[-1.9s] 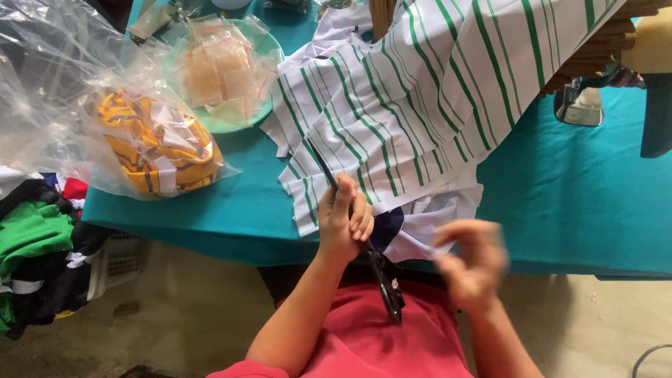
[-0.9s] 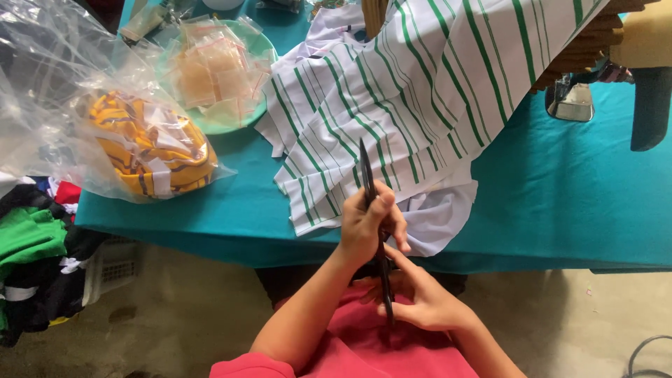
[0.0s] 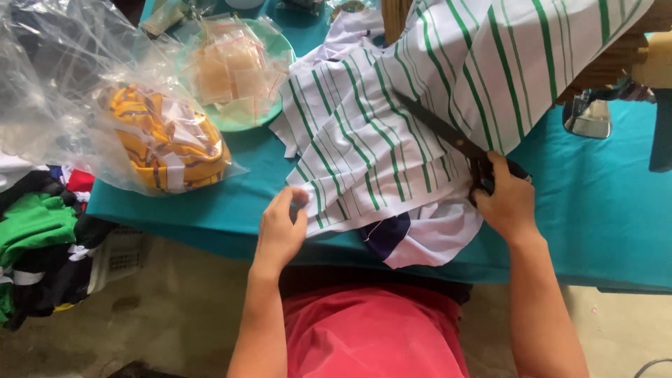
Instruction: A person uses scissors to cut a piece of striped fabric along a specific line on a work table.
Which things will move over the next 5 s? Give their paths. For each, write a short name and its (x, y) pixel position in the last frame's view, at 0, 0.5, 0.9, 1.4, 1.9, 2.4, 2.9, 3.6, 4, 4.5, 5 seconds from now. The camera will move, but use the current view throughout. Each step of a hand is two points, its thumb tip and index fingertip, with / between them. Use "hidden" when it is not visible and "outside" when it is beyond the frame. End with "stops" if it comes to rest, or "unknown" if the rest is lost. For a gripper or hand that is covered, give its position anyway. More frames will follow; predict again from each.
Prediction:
black tailor's scissors: (462, 144) (473, 131) (474, 131) (495, 127) (583, 53) (514, 121) (539, 115) (449, 230) (453, 192) (489, 178) (452, 187)
white fabric with green stripes: (446, 103) (451, 103) (452, 103) (452, 102) (453, 82) (448, 102) (447, 97) (441, 105) (441, 104) (440, 107) (447, 104)
left hand: (304, 213)/(307, 203) (317, 235)/(320, 244) (317, 211)/(307, 218) (323, 211)/(323, 183) (317, 131)/(327, 121) (336, 187)/(354, 175) (349, 186)/(359, 168) (346, 206)/(355, 200) (376, 246)/(364, 200) (301, 131)/(296, 129) (285, 69)/(293, 69)
right hand: (482, 187)/(490, 152) (484, 182)/(498, 147) (483, 180)/(498, 145) (496, 180)/(516, 147) (580, 106)/(600, 60) (520, 174)/(539, 134) (518, 169)/(546, 139) (450, 291)/(435, 245) (446, 245)/(439, 209) (440, 226)/(459, 197) (414, 231)/(434, 200)

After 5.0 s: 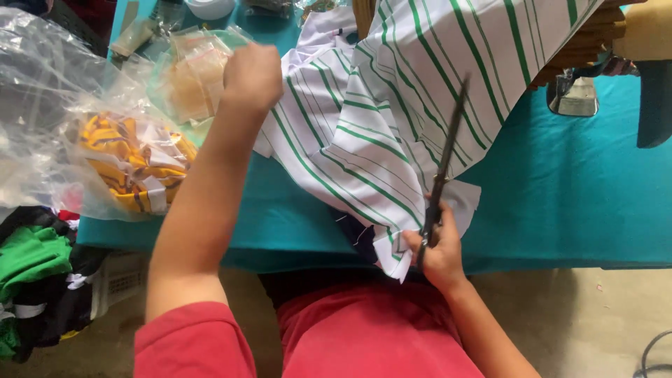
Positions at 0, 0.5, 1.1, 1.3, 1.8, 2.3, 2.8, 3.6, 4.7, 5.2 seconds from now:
black tailor's scissors: (439, 184) (361, 134) (443, 121) (438, 129) (515, 95) (435, 231) (402, 269) (375, 246) (373, 236) (368, 236)
white fabric with green stripes: (425, 100) (425, 93) (410, 92) (413, 87) (415, 94) (411, 95) (417, 96) (410, 97) stops
left hand: (259, 80)/(269, 78) (288, 30)/(276, 20) (325, 195)/(314, 188) (312, 183)/(307, 187) (317, 198)/(332, 193) (345, 181)/(343, 147) (359, 173)/(349, 132) (341, 178)/(328, 132) (345, 177)/(340, 141) (349, 191)/(337, 138)
right hand: (405, 232)/(423, 199) (334, 195)/(362, 162) (424, 170)/(459, 139) (455, 175)/(466, 142) (490, 152)/(522, 122) (431, 300)/(423, 240) (433, 333)/(404, 281) (396, 308)/(370, 255) (375, 296)/(365, 255) (373, 296)/(358, 254)

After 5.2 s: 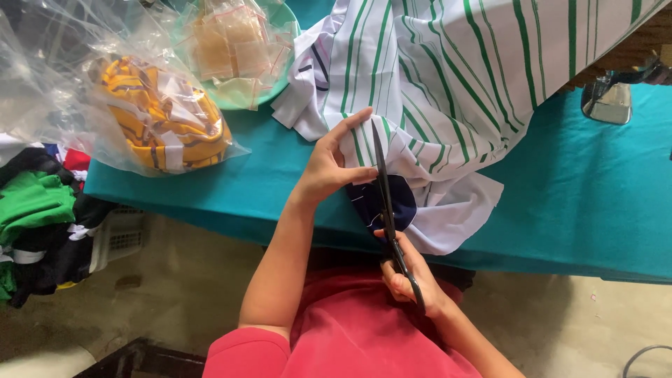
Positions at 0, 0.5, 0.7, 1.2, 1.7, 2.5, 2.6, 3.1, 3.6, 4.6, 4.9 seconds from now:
left hand: (378, 170)/(371, 114) (379, 174)/(372, 112) (378, 175)/(370, 112) (376, 177)/(370, 113) (383, 183)/(370, 112) (373, 159)/(368, 117) (370, 157)/(364, 116) (372, 170)/(356, 105) (375, 179)/(352, 98) (376, 187)/(354, 103) (377, 187)/(353, 103)
right hand: (390, 278)/(375, 236) (392, 278)/(375, 237) (393, 280)/(375, 239) (390, 275)/(377, 237) (391, 276)/(378, 235) (392, 279)/(384, 220) (394, 279)/(385, 217) (401, 268)/(386, 214) (400, 270)/(384, 217) (396, 270)/(387, 218) (394, 271)/(387, 220)

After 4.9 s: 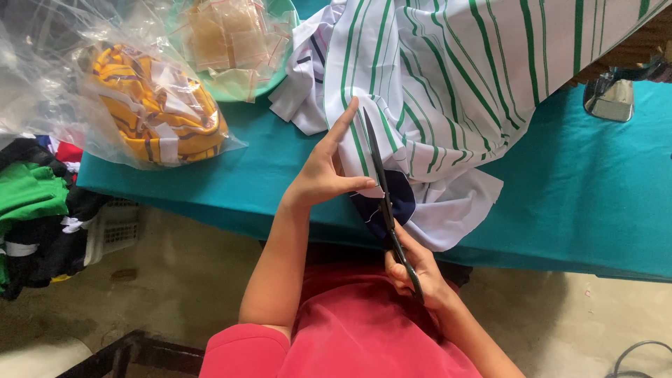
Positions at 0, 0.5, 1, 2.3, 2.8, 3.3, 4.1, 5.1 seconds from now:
black tailor's scissors: (386, 205) (385, 205) (387, 204) (383, 202) (383, 202) (383, 203) (384, 209) (402, 229)
left hand: (376, 184)/(354, 97) (369, 166)/(352, 96) (372, 145)/(356, 99) (365, 147)/(353, 98) (364, 148)/(352, 94) (366, 145)/(350, 98) (331, 136)/(339, 90) (320, 112)/(338, 99)
right hand: (392, 268)/(386, 217) (387, 269)/(386, 218) (392, 267)/(386, 216) (395, 269)/(382, 214) (400, 269)/(382, 214) (398, 271)/(383, 216) (407, 278)/(385, 219) (423, 303)/(406, 235)

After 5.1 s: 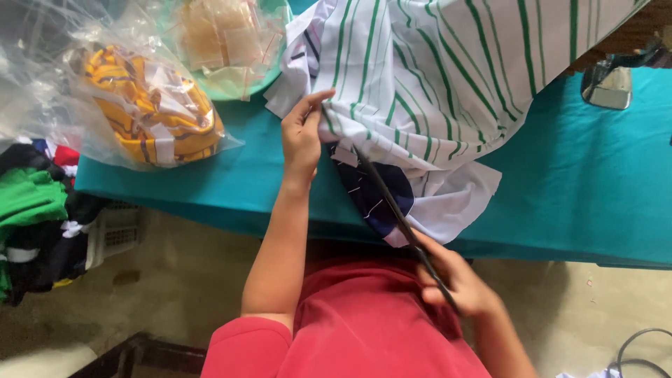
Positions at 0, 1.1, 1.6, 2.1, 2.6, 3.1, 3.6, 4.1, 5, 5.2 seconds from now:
black tailor's scissors: (401, 222) (579, 57) (465, 171) (417, 226) (417, 228) (398, 201) stops
white fabric with green stripes: (449, 73) (462, 57) (455, 64) (448, 70) (448, 73) (455, 74) stops
left hand: (315, 106)/(333, 93) (363, 131)/(386, 119) (373, 141)/(376, 106) (370, 146)/(366, 99) (369, 147)/(363, 98) (385, 161)/(369, 95) (384, 165)/(367, 95) (381, 168)/(365, 97) (367, 131)/(367, 97) (371, 134)/(369, 88)
right hand: (424, 295)/(405, 229) (538, 103)/(591, 51) (488, 243)/(460, 188) (475, 293)/(422, 242) (466, 293)/(421, 243) (431, 279)/(399, 219) (406, 272)/(392, 216) stops

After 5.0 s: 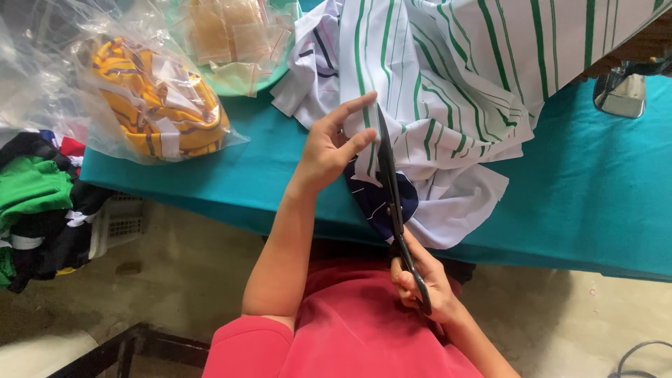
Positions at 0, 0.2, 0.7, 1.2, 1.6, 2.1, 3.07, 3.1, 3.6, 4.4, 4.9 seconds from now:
left hand: (373, 134)/(375, 99) (377, 136)/(377, 89) (380, 146)/(359, 85) (383, 158)/(362, 95) (384, 154)/(356, 93) (384, 158)/(356, 92) (383, 162)/(354, 95) (383, 162)/(354, 95) (368, 126)/(366, 96) (367, 111)/(381, 96) (373, 109)/(382, 86)
right hand: (401, 277)/(398, 223) (404, 274)/(399, 220) (405, 276)/(396, 217) (403, 278)/(397, 217) (404, 276)/(399, 217) (402, 277)/(398, 217) (395, 273)/(399, 217) (395, 273)/(399, 217) (393, 273)/(398, 218) (401, 268)/(404, 215) (403, 266)/(407, 212)

